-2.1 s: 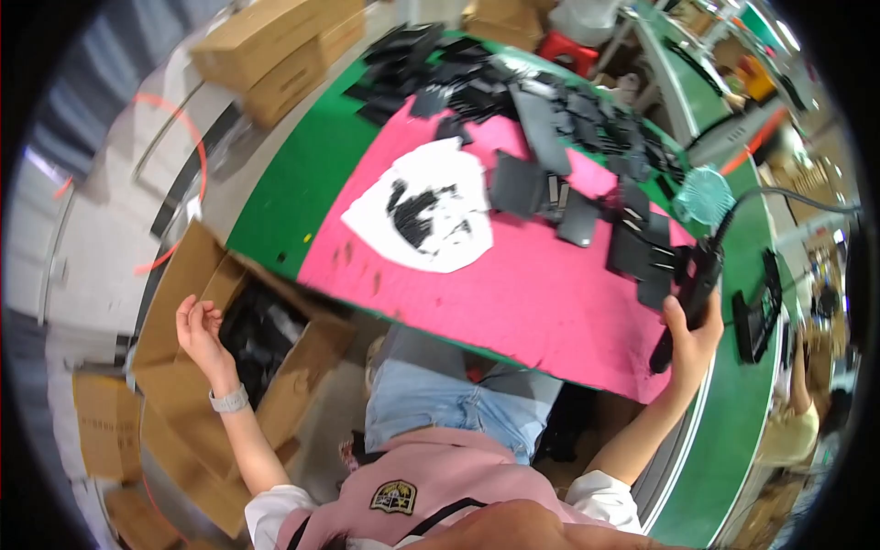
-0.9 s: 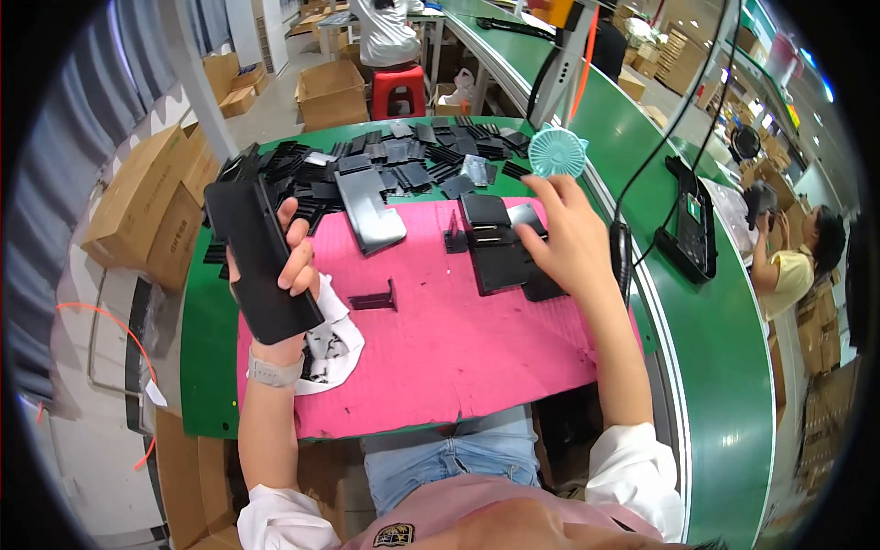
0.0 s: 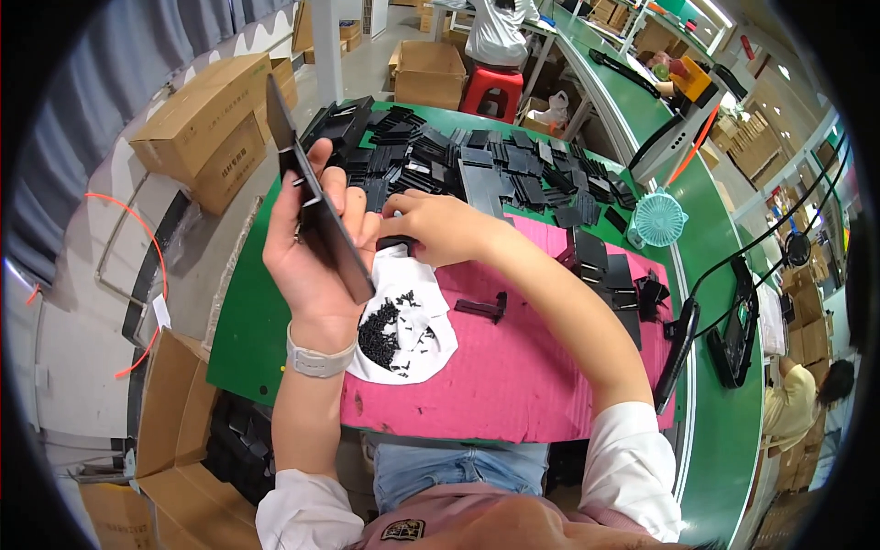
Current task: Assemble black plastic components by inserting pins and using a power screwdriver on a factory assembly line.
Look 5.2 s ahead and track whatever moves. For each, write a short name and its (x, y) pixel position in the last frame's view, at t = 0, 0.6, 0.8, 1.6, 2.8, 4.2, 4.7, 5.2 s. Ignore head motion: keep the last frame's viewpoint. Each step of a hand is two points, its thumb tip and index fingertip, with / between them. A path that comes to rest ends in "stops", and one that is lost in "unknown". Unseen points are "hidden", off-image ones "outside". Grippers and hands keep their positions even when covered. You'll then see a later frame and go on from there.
long black plastic base plate: (319, 199) (451, 241) (490, 272) (506, 282) (492, 277) (489, 289) (489, 297) (499, 300)
black slotted plastic bracket: (395, 243) (562, 245) (569, 274) (558, 282) (513, 280) (500, 291) (496, 304) (505, 311)
thin metal pin: (286, 148) hidden hidden hidden hidden (516, 269) (509, 294) (513, 305)
thin metal pin: (311, 202) (436, 268) (474, 304) (507, 338) (507, 325) hidden (499, 308) hidden
left hand: (288, 177)/(332, 136) (445, 225)/(444, 206) (490, 258)/(492, 234) (516, 297)/(493, 250) (510, 296)/(489, 255) (472, 252)/(528, 255) (473, 269)/(517, 258) (492, 273)/(527, 269)
right hand: (419, 249)/(382, 234) (550, 269)/(558, 224) (556, 304)/(564, 251) (600, 249)/(556, 298) (510, 292)/(518, 267) (512, 316)/(525, 308) (519, 313)/(534, 302) (524, 320)/(530, 311)

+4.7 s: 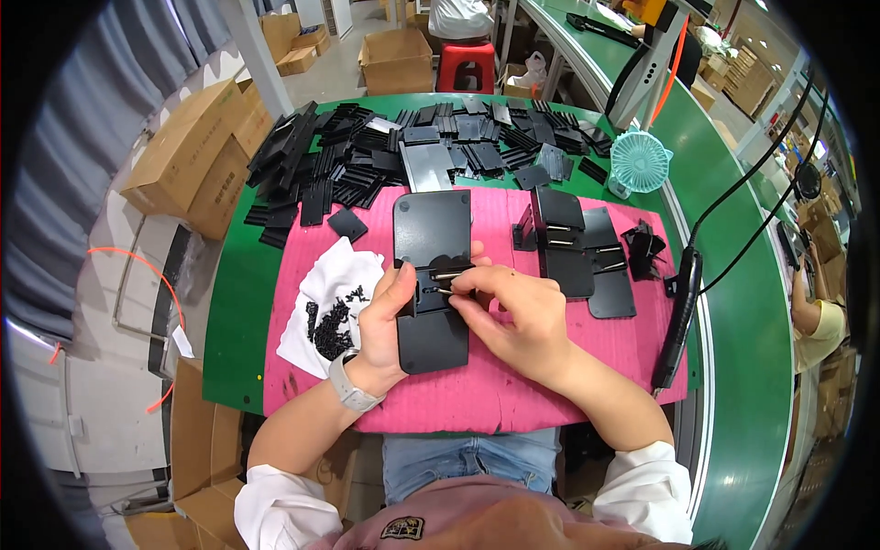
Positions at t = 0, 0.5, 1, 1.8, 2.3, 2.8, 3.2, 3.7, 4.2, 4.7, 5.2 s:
long black plastic base plate: (432, 282) (442, 282) (459, 285) (448, 295) (451, 300) (463, 299) (371, 268) (267, 226) (346, 234) (472, 294) (469, 304)
black slotted plastic bracket: (433, 289) (438, 296) (439, 301) (440, 307) (440, 318) (419, 291) (398, 264) (288, 211) (362, 229) hidden hidden
small black rectangular cover plate: (348, 225) (348, 225) (348, 225) (348, 225) (348, 225) (348, 225) (348, 225) (392, 207) (451, 186) (476, 301) (469, 308)
thin metal pin: (448, 275) (461, 285) (459, 291) (456, 301) (446, 305) (419, 276) (396, 250) (283, 197) (359, 215) hidden hidden
thin metal pin: (444, 291) hidden hidden (445, 321) (442, 329) (456, 325) (402, 277) (295, 223) (365, 242) hidden hidden
left hand: (397, 256)/(457, 234) (415, 257)/(466, 244) (444, 277)/(474, 251) (393, 272)/(449, 266) (399, 282)/(454, 275) (444, 286)/(467, 265) (352, 240)/(409, 212) (225, 205)/(283, 159) (316, 211)/(345, 197) (442, 271)/(466, 264) (465, 299)/(472, 267)
right hand: (463, 295)/(470, 282) (474, 301)/(473, 291) (471, 327)/(475, 320) (482, 305)/(480, 293) (472, 314)/(470, 296) (480, 321)/(489, 314) (469, 203)/(487, 205) (361, 219)/(346, 221) (470, 184)/(461, 169) (492, 300)/(498, 277) (483, 310)/(506, 239)

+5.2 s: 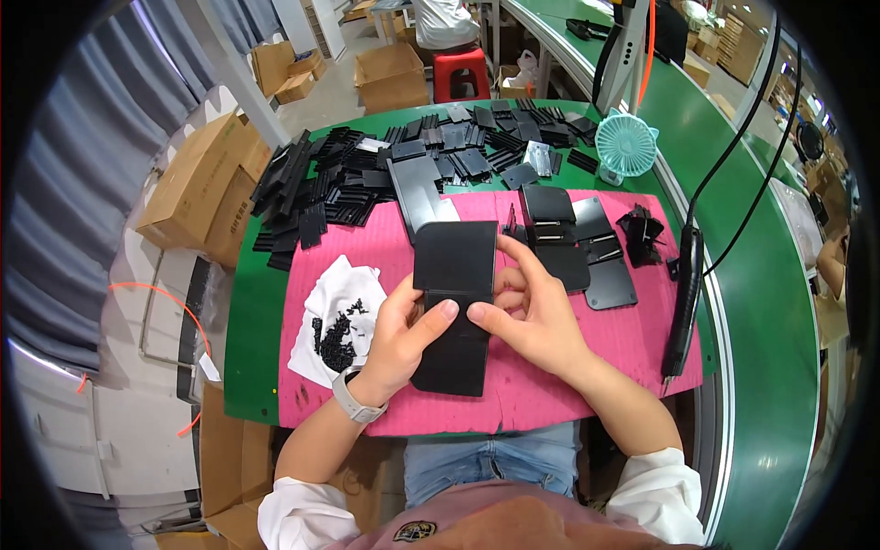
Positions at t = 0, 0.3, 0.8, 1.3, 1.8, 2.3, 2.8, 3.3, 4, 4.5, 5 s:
black corded power screwdriver: (683, 301) (683, 301) (683, 301) (683, 301) (683, 301) (677, 282) (703, 225) (642, 221) (611, 231) (608, 227) (610, 242)
long black plastic base plate: (452, 307) (456, 309) (509, 319) (486, 338) (489, 339) stops
small black rectangular cover plate: (457, 311) (459, 316) (515, 316) (492, 332) (495, 332) stops
tiny black screw: hidden hidden hidden hidden hidden hidden hidden (489, 303) (487, 319) (491, 327) (492, 323)
left hand: (451, 302)/(459, 271) (456, 309)/(463, 274) (310, 273)/(315, 264) (359, 314)/(352, 307) (344, 294)/(338, 298) (356, 293)/(347, 298) (481, 270)/(490, 284) (479, 299)/(483, 303) (483, 321)/(477, 318) (497, 340)/(464, 282) (485, 321)/(456, 303)
right hand: (472, 312)/(492, 240) (478, 310)/(492, 244) (529, 307)/(532, 246) (512, 325)/(510, 272) (560, 270)/(568, 242) (661, 279)/(691, 259) (763, 217)/(681, 95) (715, 202)/(641, 152) (674, 173)/(617, 140) (649, 203)/(585, 177) (602, 258)/(569, 214)

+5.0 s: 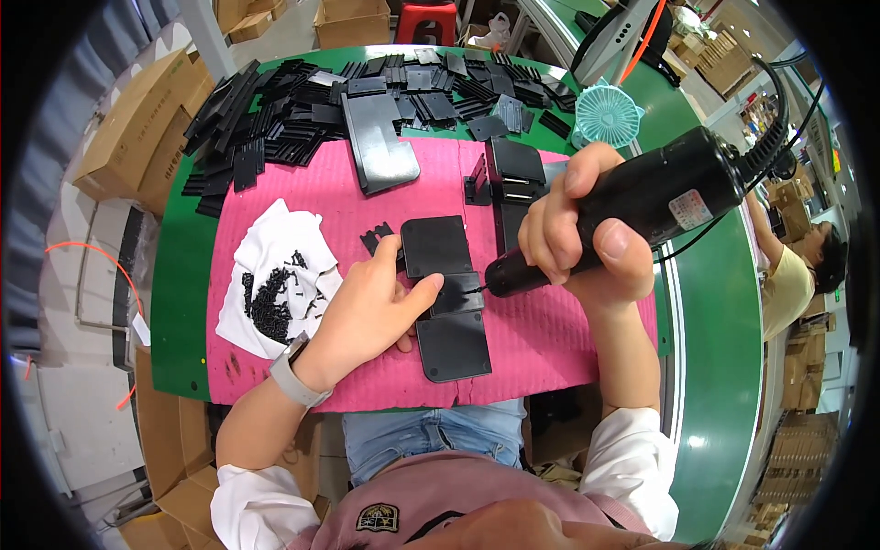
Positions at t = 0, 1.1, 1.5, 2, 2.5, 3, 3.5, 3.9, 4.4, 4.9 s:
black corded power screwdriver: (616, 213) (595, 240) (591, 233) (606, 239) (611, 231) (617, 237) (688, 241) (646, 246) (627, 207) (571, 66)
long black plastic base plate: (445, 298) (457, 325) (457, 325) (452, 306) (450, 303) (448, 299) (452, 292) stops
small black rectangular cover plate: (457, 293) (466, 321) (466, 321) (459, 301) (459, 297) (459, 295) (458, 287) stops
left hand: (439, 282)/(404, 259) outside outside (428, 276)/(395, 251) (442, 285)/(421, 253) (440, 284)/(420, 263) (402, 271)/(376, 232) (279, 255)/(267, 258) (295, 260)/(284, 257) (292, 250)/(283, 254)
right hand: (613, 230)/(572, 173) (538, 266)/(515, 214) (534, 269)/(512, 213) (552, 284)/(525, 223) (572, 279)/(548, 231) (579, 291)/(551, 243) (695, 300)/(680, 240) (636, 322)/(608, 250) (606, 237)/(582, 180) (535, 36)/(542, 33)

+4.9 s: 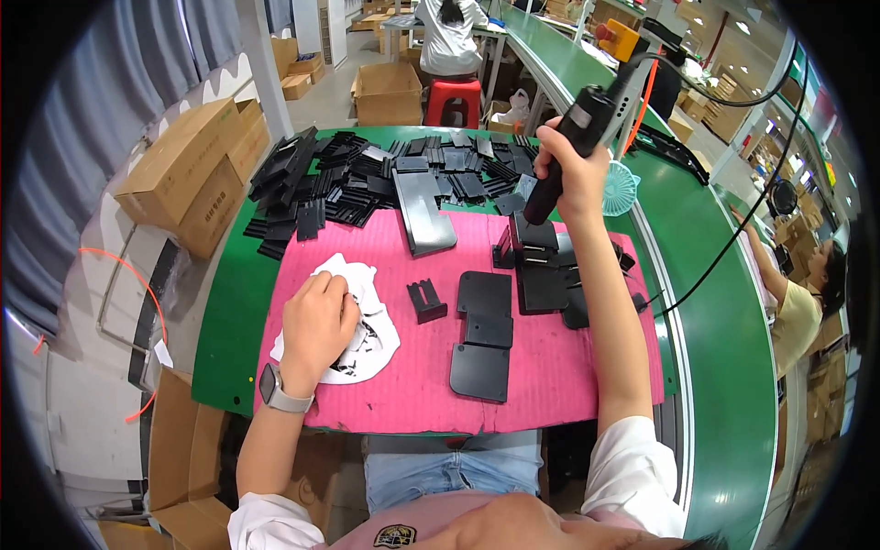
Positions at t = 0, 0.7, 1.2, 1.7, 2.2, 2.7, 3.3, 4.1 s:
black corded power screwdriver: (568, 154) (606, 195) (610, 226) (600, 225) (555, 223) (543, 250) (529, 254) (556, 257)
left hand: (347, 297)/(339, 299) (401, 284)/(400, 291) (451, 308)/(459, 300) (455, 315)/(462, 306) (459, 321)/(450, 311) (463, 335)/(457, 313) (460, 332)/(452, 306) (457, 341)/(451, 299)
right hand: (543, 130)/(549, 126) (623, 183)/(571, 142) (661, 235)/(604, 170) (637, 231)/(586, 179) (512, 254)/(498, 223) (491, 296)/(489, 259) (488, 303)/(481, 271) (535, 252)/(565, 208)

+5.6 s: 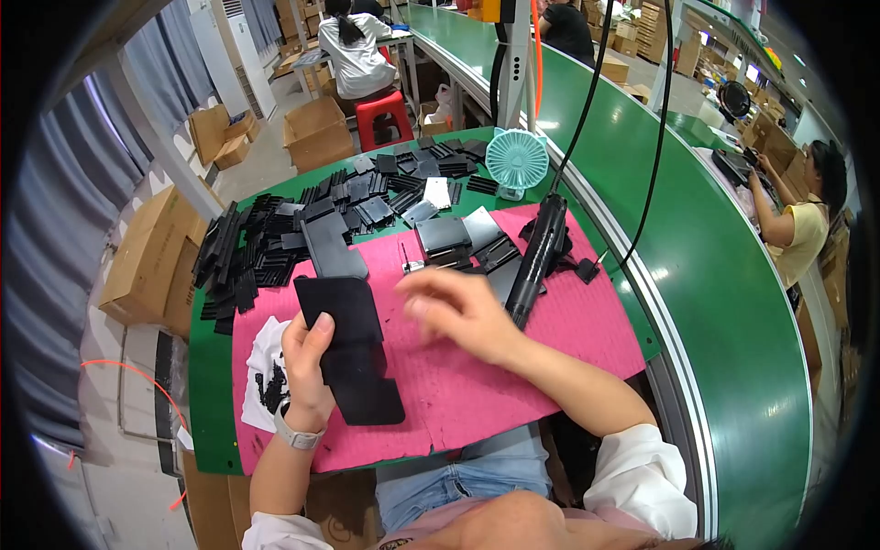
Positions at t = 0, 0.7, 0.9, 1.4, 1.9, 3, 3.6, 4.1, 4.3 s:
long black plastic base plate: (349, 351) (368, 356) (379, 362) (375, 353) (366, 344) hidden hidden hidden hidden
open cardboard box of black parts: (220, 509) (220, 509) (220, 509) (220, 509) (220, 509) (220, 509) outside (195, 486) (197, 493)
left hand: (328, 314)/(346, 302) (347, 319)/(364, 308) (358, 328)/(371, 316) (352, 315)/(371, 307) (342, 306)/(359, 301) (268, 526)/(268, 520) (320, 526)/(314, 528) (339, 533)/(320, 533) (345, 548)/(322, 542)
right hand: (412, 318)/(397, 301) (397, 367)/(378, 324) (393, 387)/(381, 363) (400, 335)/(395, 319) (440, 286)/(429, 307) (358, 409)/(347, 412) (329, 456)/(305, 465) (351, 478)/(328, 476) (346, 488)/(327, 487)

